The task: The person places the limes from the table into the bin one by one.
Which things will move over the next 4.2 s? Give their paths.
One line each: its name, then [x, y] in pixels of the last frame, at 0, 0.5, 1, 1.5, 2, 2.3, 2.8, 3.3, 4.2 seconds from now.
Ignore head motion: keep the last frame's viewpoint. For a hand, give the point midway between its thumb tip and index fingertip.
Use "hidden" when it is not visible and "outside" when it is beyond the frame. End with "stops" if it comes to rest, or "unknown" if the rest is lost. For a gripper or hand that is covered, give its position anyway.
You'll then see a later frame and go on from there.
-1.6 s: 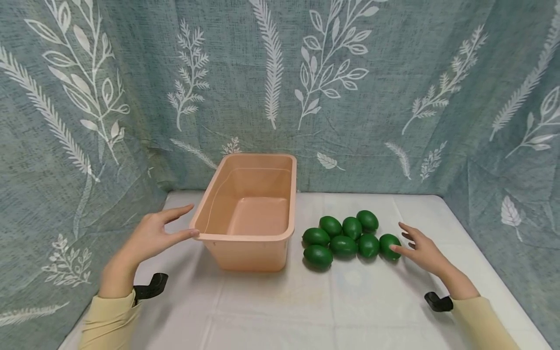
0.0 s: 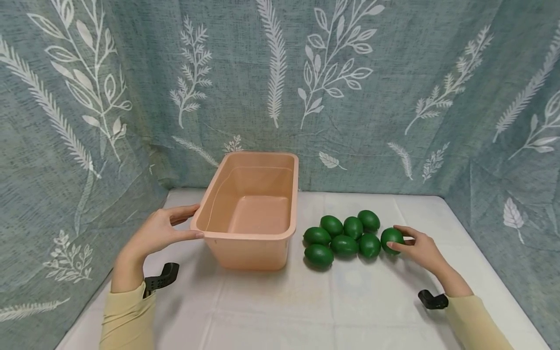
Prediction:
green lime: [392, 241] [371, 217] [344, 196] [322, 185] [301, 176] [287, 174] [265, 175] [240, 230] [240, 230]
right hand: [376, 231] [356, 208] [329, 190] [308, 179] [287, 170] [274, 166] [255, 167] [274, 171] [332, 204]

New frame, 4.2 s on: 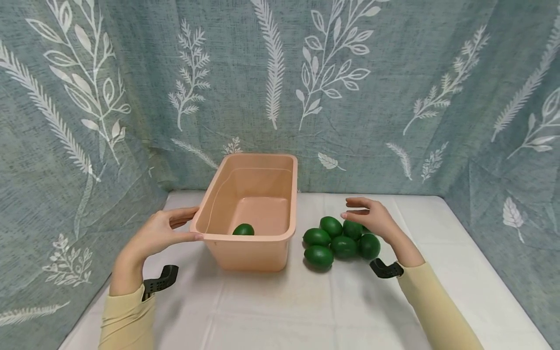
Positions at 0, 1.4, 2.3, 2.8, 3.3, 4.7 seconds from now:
green lime: [369, 247] [370, 246] [370, 247] [368, 237] [356, 217] [285, 179]
right hand: [331, 205] [354, 239] [354, 242] [353, 232] [341, 212] [274, 176]

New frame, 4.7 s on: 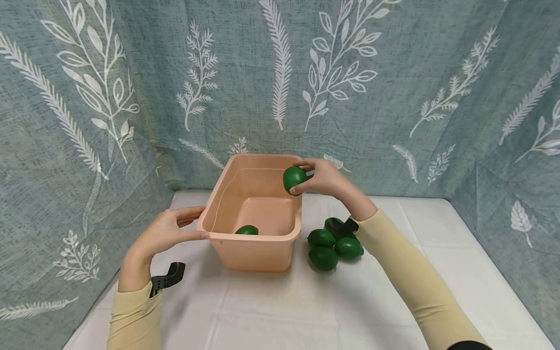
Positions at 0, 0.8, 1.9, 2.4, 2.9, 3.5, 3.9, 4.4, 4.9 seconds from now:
green lime: [295, 180] [276, 220] stops
right hand: [280, 177] [264, 174] [321, 188] [342, 197] [358, 206] [364, 215] stops

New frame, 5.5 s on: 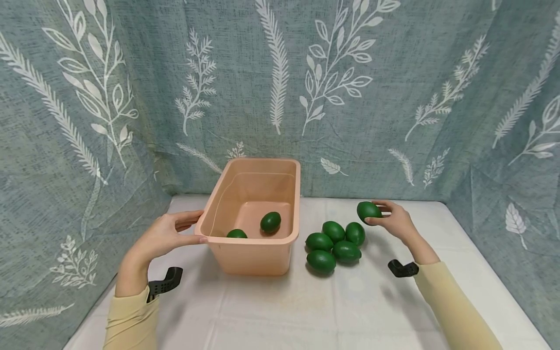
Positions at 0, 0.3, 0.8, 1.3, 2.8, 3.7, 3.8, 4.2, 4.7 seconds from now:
green lime: [369, 212] [362, 205] [350, 194] [330, 182] [264, 211] hidden hidden hidden hidden
right hand: [356, 208] [349, 202] [337, 192] [318, 181] [259, 178] [295, 185] [301, 186] [320, 197] [338, 210]

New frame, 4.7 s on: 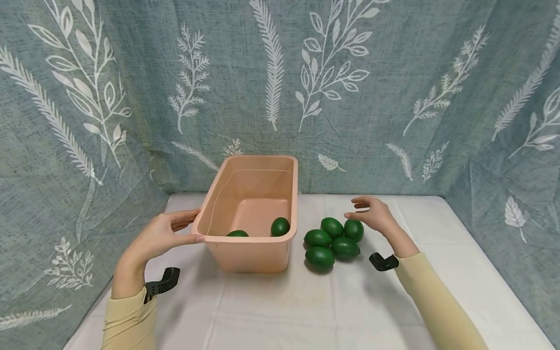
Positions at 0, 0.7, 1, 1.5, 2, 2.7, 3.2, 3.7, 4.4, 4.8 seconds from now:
green lime: [353, 230] [353, 230] [353, 230] [354, 229] [356, 228] [355, 213] [343, 200] [323, 187] [288, 182] [272, 183]
right hand: [335, 206] [343, 218] [340, 223] [340, 225] [342, 224] [341, 208] [330, 195] [309, 183] [275, 178] [261, 177]

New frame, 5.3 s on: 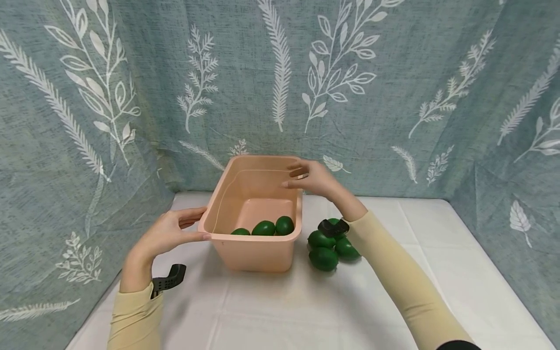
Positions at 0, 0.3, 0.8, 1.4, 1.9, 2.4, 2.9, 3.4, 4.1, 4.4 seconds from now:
green lime: [347, 249] [347, 249] [347, 249] [347, 249] [347, 249] [347, 249] [349, 250] [349, 250] [349, 233] [347, 221]
right hand: [273, 175] [285, 178] [308, 190] [325, 208] [337, 225] [338, 238] [335, 243] [336, 244] [335, 227] [333, 216]

